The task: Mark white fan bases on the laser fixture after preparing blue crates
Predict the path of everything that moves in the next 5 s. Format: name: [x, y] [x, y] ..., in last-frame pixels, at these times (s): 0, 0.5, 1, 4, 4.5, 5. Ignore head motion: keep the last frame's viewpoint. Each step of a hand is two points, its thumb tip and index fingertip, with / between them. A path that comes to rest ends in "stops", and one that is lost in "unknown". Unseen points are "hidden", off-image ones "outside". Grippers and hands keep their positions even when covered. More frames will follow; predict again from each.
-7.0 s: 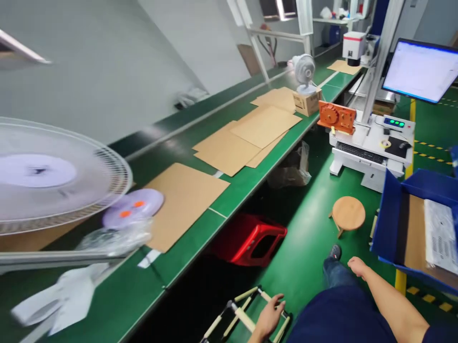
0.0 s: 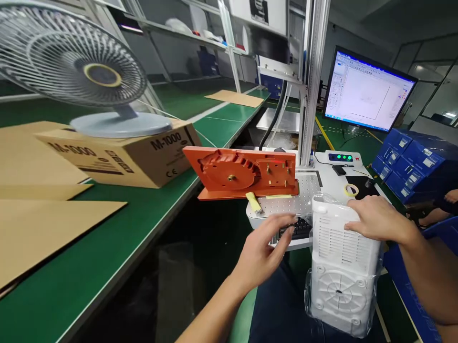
white plastic fan base: [342, 272] [372, 259] [365, 256] [221, 294] [241, 193] [239, 175]
clear plastic bag: [342, 272] [368, 262] [362, 259] [338, 241] [320, 220] [307, 207]
left hand: [291, 230]/[298, 224] [361, 207]/[353, 213] [329, 233]/[322, 219] unknown
right hand: [348, 225]/[355, 218] [376, 234]/[387, 212] [373, 246]/[368, 237] [328, 231]/[330, 215] [303, 197]/[317, 198] [289, 180]/[299, 180]

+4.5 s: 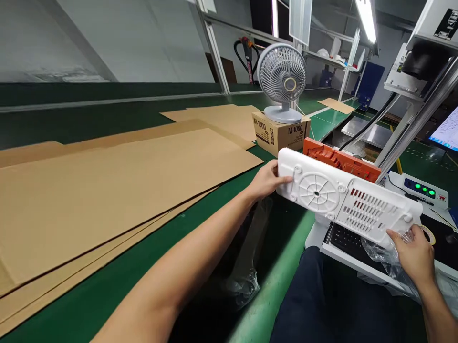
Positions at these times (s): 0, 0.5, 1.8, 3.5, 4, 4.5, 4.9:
white plastic fan base: [339, 197] [336, 178] [331, 170] [339, 174] stops
clear plastic bag: [397, 265] [377, 233] [385, 235] hidden hidden [363, 339] outside
left hand: [295, 179]/[289, 166] [300, 163]/[293, 153] unknown
right hand: [389, 228]/[402, 236] [373, 199]/[379, 202] [373, 193]/[377, 192] [405, 276]/[399, 266] [403, 271]/[398, 266] [386, 337]/[381, 336] outside

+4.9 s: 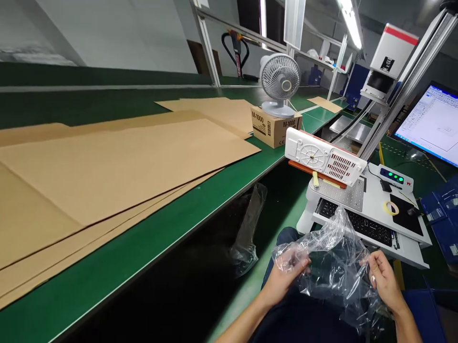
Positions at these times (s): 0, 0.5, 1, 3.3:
clear plastic bag: [335, 270] [334, 288] [313, 253] [321, 208]
left hand: [309, 258]/[308, 259] [310, 305]/[314, 296] [277, 244]/[289, 231] unknown
right hand: [369, 259]/[364, 264] [355, 311]/[348, 280] [342, 245]/[342, 233] [349, 220]/[345, 206]

